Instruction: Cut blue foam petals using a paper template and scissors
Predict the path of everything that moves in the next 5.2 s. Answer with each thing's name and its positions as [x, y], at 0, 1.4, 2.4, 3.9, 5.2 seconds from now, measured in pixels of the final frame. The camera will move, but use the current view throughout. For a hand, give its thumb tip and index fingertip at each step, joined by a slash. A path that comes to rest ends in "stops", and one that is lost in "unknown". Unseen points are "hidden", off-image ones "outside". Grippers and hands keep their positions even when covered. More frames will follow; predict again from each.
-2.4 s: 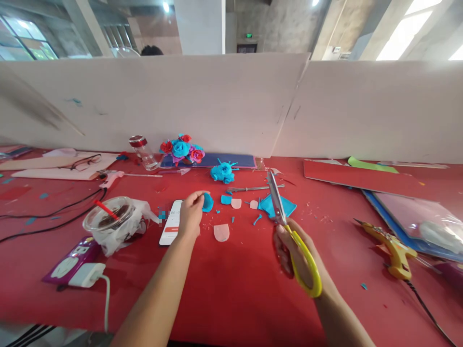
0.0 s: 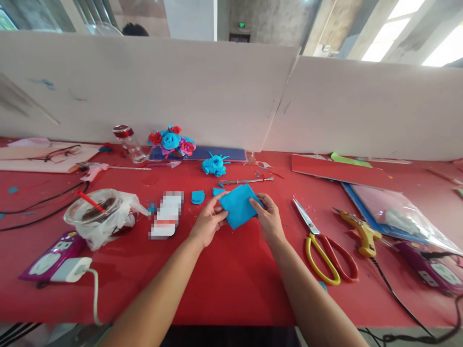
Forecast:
folded blue foam sheet: [239, 205] [241, 209] [243, 200] [276, 193] [279, 192]
left hand: [231, 209]/[227, 191] [231, 206]/[233, 204] [221, 201]/[226, 198] [229, 207]/[227, 201] [241, 196]/[243, 195]
right hand: [252, 198]/[253, 198] [254, 198]/[256, 202] [242, 203]/[243, 207] [274, 195]/[275, 198] [276, 194]/[278, 197]

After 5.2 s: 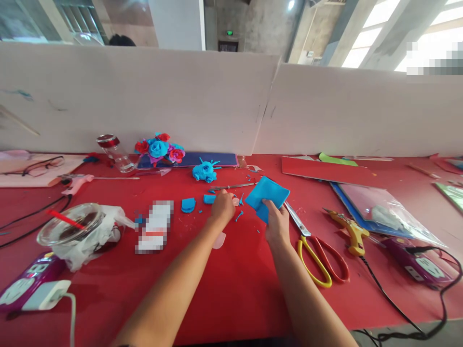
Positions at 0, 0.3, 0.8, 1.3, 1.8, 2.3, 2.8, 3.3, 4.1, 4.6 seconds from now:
folded blue foam sheet: [267, 197] [268, 196] [262, 198] [252, 200] [250, 200] [251, 200] [248, 201] stops
small pink petal template: [236, 201] [241, 201] [198, 203] [205, 200] [236, 217] [237, 217] [238, 217] [236, 216] [230, 215] [230, 215]
left hand: [231, 202]/[233, 201] [237, 200]/[240, 198] [201, 198]/[199, 196] [207, 200]/[202, 198] [238, 216]/[229, 210] [241, 219]/[234, 211] [242, 218]/[235, 216] [241, 218]/[234, 216] [234, 215]/[230, 213] [232, 211]/[231, 209]
right hand: [264, 199]/[266, 201] [265, 199]/[268, 202] [259, 200]/[261, 199] [250, 202]/[251, 201] [247, 203]/[248, 204] [247, 203]/[250, 204] [245, 204]/[247, 206] [244, 205]/[247, 207] [238, 211]/[240, 208] [234, 214]/[239, 206]

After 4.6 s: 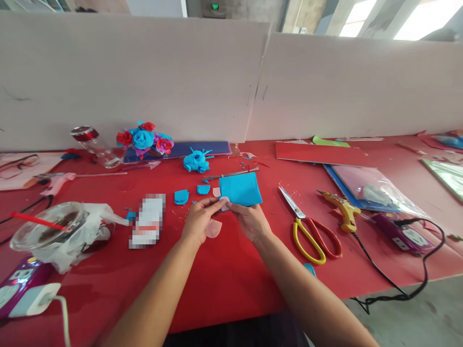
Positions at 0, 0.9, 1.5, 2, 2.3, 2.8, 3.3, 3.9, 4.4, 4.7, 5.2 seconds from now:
yellow and red scissors: [307, 226] [307, 226] [307, 226] [307, 226] [307, 226] [307, 226] [307, 226] [307, 226] [307, 226] [308, 226] [269, 275]
folded blue foam sheet: [240, 190] [239, 190] [236, 191] [237, 192] [238, 192] [239, 193] [236, 193] [235, 193] [228, 196] stops
small pink petal template: [225, 203] [225, 203] [224, 208] [224, 205] [224, 204] [225, 204] [224, 204] [223, 206] [218, 201] [215, 200] [215, 198]
left hand: [226, 199]/[226, 198] [226, 202]/[221, 202] [221, 201]/[223, 199] [223, 200]/[222, 200] [205, 188]/[214, 195] [225, 204]/[224, 199] [226, 203]/[225, 202] [225, 202]/[225, 201] [221, 200]/[220, 199] [215, 199]/[214, 197] [214, 198]/[212, 196]
right hand: [229, 202]/[233, 194] [231, 197]/[232, 197] [230, 199]/[230, 198] [229, 199]/[227, 198] [230, 198]/[233, 196] [231, 198]/[233, 195] [233, 197]/[233, 196] [230, 201]/[231, 199] [289, 218]/[292, 205] [307, 230]/[312, 215] [260, 266]/[254, 248]

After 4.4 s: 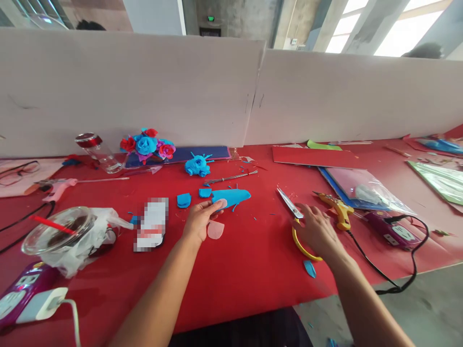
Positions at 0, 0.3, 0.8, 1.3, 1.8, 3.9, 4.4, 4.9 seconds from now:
yellow and red scissors: [305, 224] [307, 225] [274, 267] [255, 261] [252, 256] [304, 298] [280, 267] [270, 253]
folded blue foam sheet: [231, 198] [227, 195] [227, 198] [229, 198] [230, 198] [227, 208] [235, 212] [239, 217]
small pink petal template: [221, 203] [218, 202] [218, 201] [221, 203] [221, 207] [217, 211] [221, 216] [224, 216]
left hand: [224, 202]/[223, 201] [218, 201]/[217, 199] [217, 200]/[215, 198] [220, 201]/[217, 199] [221, 202]/[218, 203] [223, 208]/[221, 207] [228, 215]/[226, 215] [228, 214]/[222, 201]
right hand: [289, 218]/[291, 206] [306, 229]/[310, 215] [265, 262]/[257, 247] [249, 240]/[240, 249] [247, 241]/[241, 249] [305, 286]/[282, 300] [271, 241]/[260, 264] [262, 232]/[252, 251]

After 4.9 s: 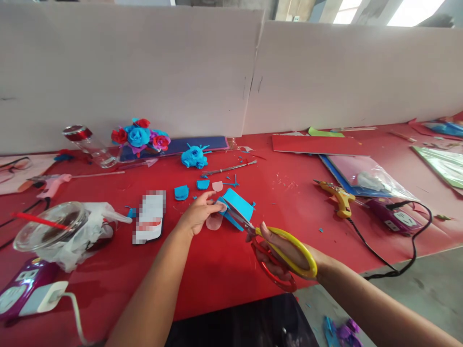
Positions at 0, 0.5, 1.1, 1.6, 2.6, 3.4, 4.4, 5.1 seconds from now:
yellow and red scissors: [268, 243] [266, 242] [271, 239] [267, 238] [224, 186] [200, 225] [205, 217] [231, 220]
folded blue foam sheet: [237, 208] [238, 209] [239, 211] [239, 212] [229, 214] stops
small pink petal template: [222, 207] [222, 207] [224, 209] [224, 209] [216, 194] [176, 180] [179, 181] [198, 190]
small blue foam petal stack: hidden hidden hidden hidden [219, 197] [183, 182] [185, 186] [199, 197]
left hand: [226, 205]/[220, 192] [226, 205]/[221, 192] [228, 208]/[224, 194] [228, 210]/[223, 194] [221, 196]/[221, 192] [180, 184]/[174, 183] [180, 183]/[175, 181] [199, 188]/[194, 190]
right hand: [260, 222]/[250, 241] [258, 227]/[253, 245] [258, 230]/[258, 245] [254, 235]/[258, 243] [217, 194]/[222, 183] [195, 228]/[202, 221] [203, 218]/[206, 212] [228, 217]/[229, 225]

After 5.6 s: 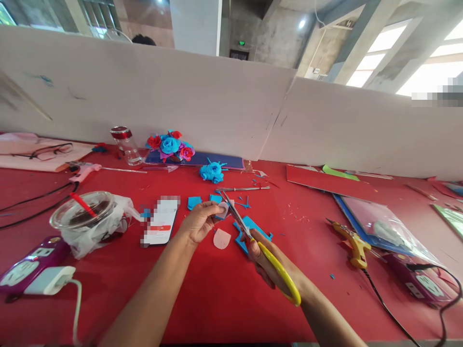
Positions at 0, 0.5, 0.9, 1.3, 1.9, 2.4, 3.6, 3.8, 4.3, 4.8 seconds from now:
yellow and red scissors: [259, 247] [260, 249] [269, 259] [275, 254] [308, 236] stops
small pink petal template: [223, 209] [224, 210] [226, 216] [227, 214] [192, 194] [224, 204] hidden hidden hidden hidden
small blue foam petal stack: [220, 216] [221, 216] [223, 222] [226, 219] [194, 199] [224, 208] [237, 194] [227, 202] [228, 207] [224, 211]
left hand: [225, 208]/[218, 209] [226, 209]/[221, 209] [228, 215]/[226, 213] [229, 212]/[228, 209] [198, 194]/[194, 192] [226, 205]/[222, 198] [222, 205]/[222, 202] [228, 203]/[226, 203] [229, 207]/[226, 206] [230, 211]/[225, 211]
right hand: [250, 242]/[245, 251] [249, 245]/[248, 254] [255, 250]/[259, 263] [262, 247]/[263, 254] [301, 229]/[299, 227] [227, 210]/[225, 208] [246, 200]/[241, 199] [234, 207]/[229, 208] [234, 210]/[228, 211] [234, 213]/[231, 215]

